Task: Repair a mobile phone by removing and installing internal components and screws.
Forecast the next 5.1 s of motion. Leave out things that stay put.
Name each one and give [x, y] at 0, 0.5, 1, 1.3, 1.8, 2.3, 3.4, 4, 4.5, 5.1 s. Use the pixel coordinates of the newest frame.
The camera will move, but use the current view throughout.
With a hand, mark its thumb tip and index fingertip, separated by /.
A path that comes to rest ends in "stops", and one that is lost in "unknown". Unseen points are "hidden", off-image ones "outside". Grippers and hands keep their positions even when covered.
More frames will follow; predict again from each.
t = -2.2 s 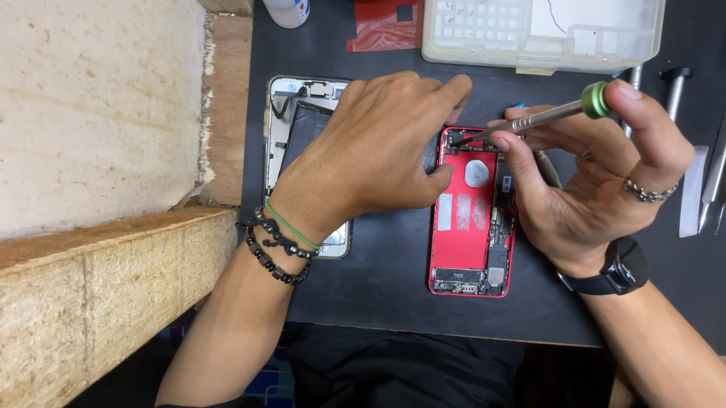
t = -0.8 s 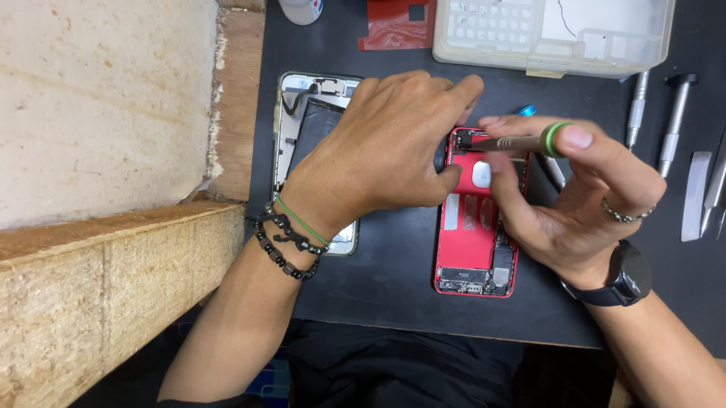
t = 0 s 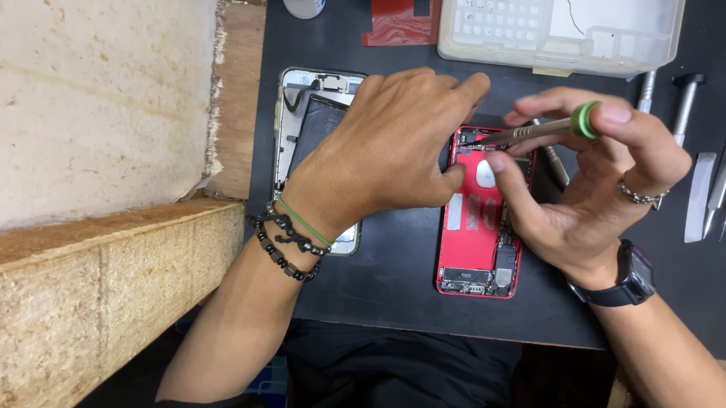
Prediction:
green-capped precision screwdriver: [528, 133] [539, 124] [542, 124] [542, 125] [546, 120] [551, 120] [630, 77] outside outside outside
right hand: [497, 145]/[605, 122] [503, 135]/[616, 106] [500, 139]/[611, 103] [510, 137]/[618, 106] [507, 135]/[625, 99] [508, 131]/[633, 93] [591, 98]/outside [646, 10]/outside outside outside

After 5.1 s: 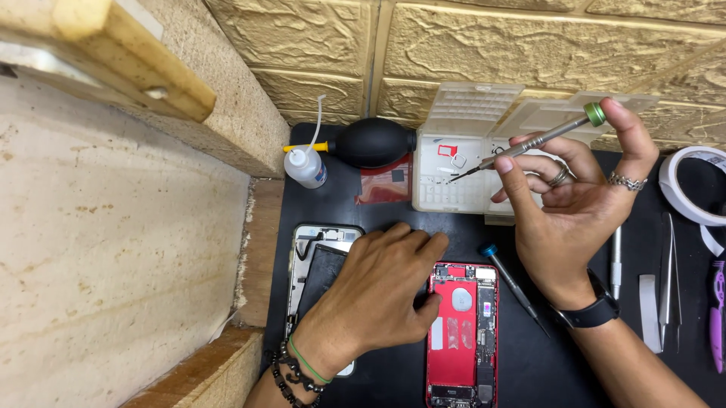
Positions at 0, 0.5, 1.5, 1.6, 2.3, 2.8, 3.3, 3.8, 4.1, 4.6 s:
green-capped precision screwdriver: [528, 145] [527, 149] [523, 155] [524, 156] [519, 160] [522, 159] [521, 159] [519, 155] [525, 152] [529, 153]
left hand: [434, 300]/[436, 258] [432, 300]/[434, 259] [439, 302]/[433, 265] [439, 301]/[430, 266] [439, 304]/[430, 265] [438, 303]/[430, 265] [438, 304]/[432, 264] [453, 250]/[435, 220] [468, 241]/[454, 181] [480, 237]/[449, 186]
right hand: [503, 157]/[607, 111] [501, 160]/[600, 120] [488, 168]/[595, 131] [490, 167]/[597, 131] [488, 171]/[588, 137] [488, 168]/[592, 136] [490, 166]/[596, 129] [489, 160]/[592, 123] [490, 159]/[597, 120] [497, 153]/[597, 121]

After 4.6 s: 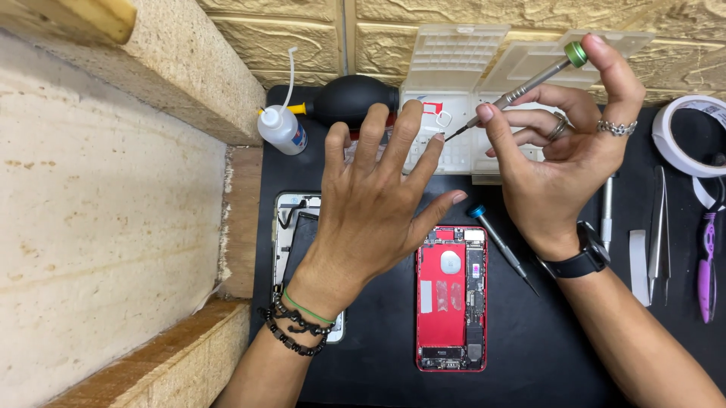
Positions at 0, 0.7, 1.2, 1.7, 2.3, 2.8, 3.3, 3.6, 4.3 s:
green-capped precision screwdriver: [515, 94] [535, 91] [635, 134] [597, 265] [592, 273] [592, 272] [586, 244] [537, 243] [524, 255]
left hand: [467, 191]/[432, 138] [464, 190]/[435, 136] [425, 229]/[421, 224] [430, 259]/[426, 247] [435, 258]/[414, 257] [417, 251]/[407, 254] [432, 254]/[415, 253] [433, 254]/[416, 250] [427, 261]/[418, 255]
right hand: [482, 99]/[588, 48] [500, 95]/[626, 43] [584, 132]/[677, 131] [572, 266]/[699, 271] [563, 272]/[684, 282] [572, 269]/[687, 272] [578, 261]/[666, 238] [550, 263]/[573, 217] [623, 237]/[659, 213]

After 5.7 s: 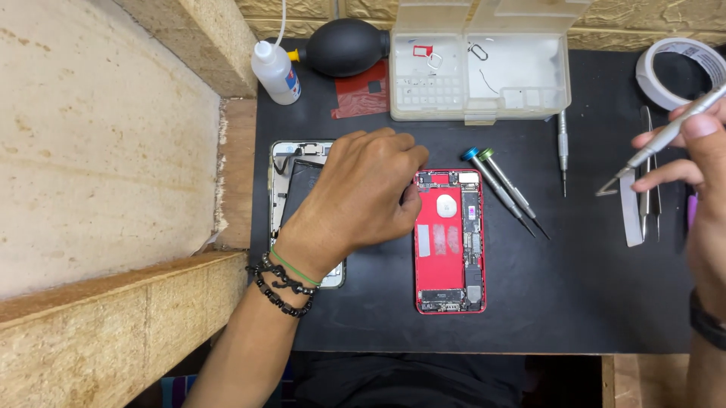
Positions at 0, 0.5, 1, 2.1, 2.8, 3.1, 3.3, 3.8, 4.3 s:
black-capped precision screwdriver: [669, 134] [520, 128] [713, 133] outside [650, 159] [621, 144] [597, 150] stops
tiny metal bracket: [607, 193] [462, 186] [580, 175] [604, 184] hidden hidden hidden [550, 179] [550, 179]
left hand: [405, 186]/[401, 180] [400, 189]/[398, 181] [459, 162]/[458, 149] [601, 188]/[595, 189] [524, 190]/[537, 192] [528, 189]/[552, 185] [527, 183]/[550, 180] [496, 105]/[485, 128] [429, 117]/[400, 148]
right hand: [698, 116]/[679, 108] [522, 132]/[600, 88] [699, 129]/[707, 151] [690, 143]/outside [613, 155]/[641, 103] [595, 154]/[602, 102] [594, 156]/[619, 104] [580, 167]/[604, 127] [514, 187]/[496, 153]

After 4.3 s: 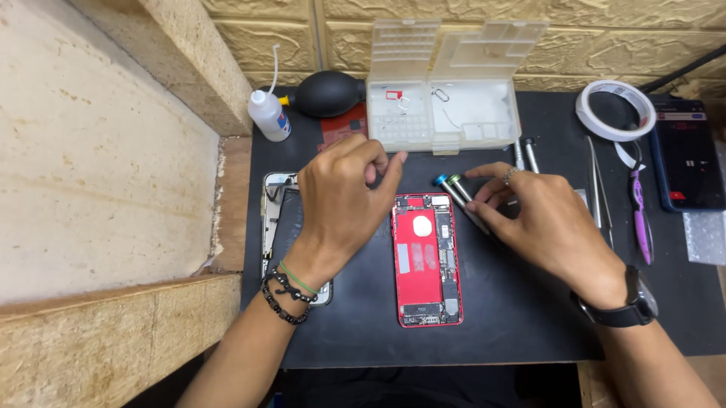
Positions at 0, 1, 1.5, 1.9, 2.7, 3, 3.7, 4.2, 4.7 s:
red-capped precision screwdriver: [518, 156] [525, 158] [532, 159] [558, 133] [474, 154] [453, 158] [445, 169] [444, 172] [440, 175]
left hand: [399, 153]/[375, 180] [393, 149]/[372, 179] [387, 152]/[367, 180] [388, 159]/[368, 181] [382, 203]/[388, 203] [387, 212]/[389, 202] [390, 208]/[378, 208] [380, 211]/[373, 210] [375, 210]/[370, 213]
right hand: [480, 210]/[463, 181] [516, 175]/[540, 146] [543, 173]/[548, 134] [557, 142]/[560, 130] [457, 170]/[530, 117] [433, 176]/[489, 128] [431, 181]/[481, 152] [428, 183]/[477, 154] [425, 184]/[471, 159]

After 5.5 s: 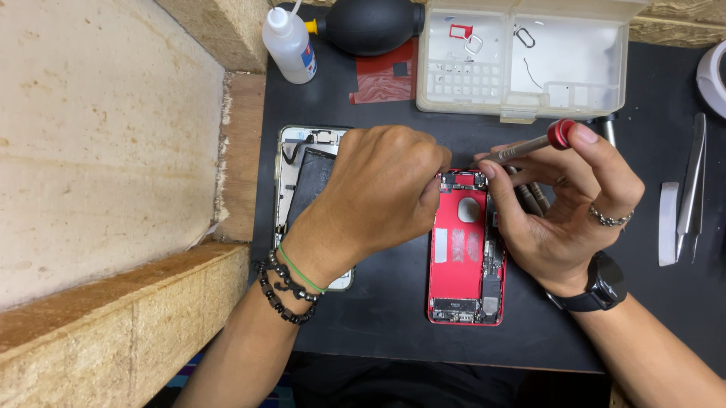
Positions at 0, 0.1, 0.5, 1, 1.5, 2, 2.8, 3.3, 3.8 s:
left hand: [419, 179]/[411, 184] [417, 179]/[410, 184] [411, 180]/[419, 180] [411, 182]/[427, 177] [412, 181]/[421, 179] [416, 179]/[425, 179] stops
right hand: [488, 159]/[577, 138] [490, 155]/[574, 145] [486, 155]/[576, 141] [498, 158]/[574, 144] [484, 165]/[572, 143] [483, 162]/[567, 142] [492, 165]/[572, 148] [476, 170]/[573, 146] [495, 159]/[586, 134]

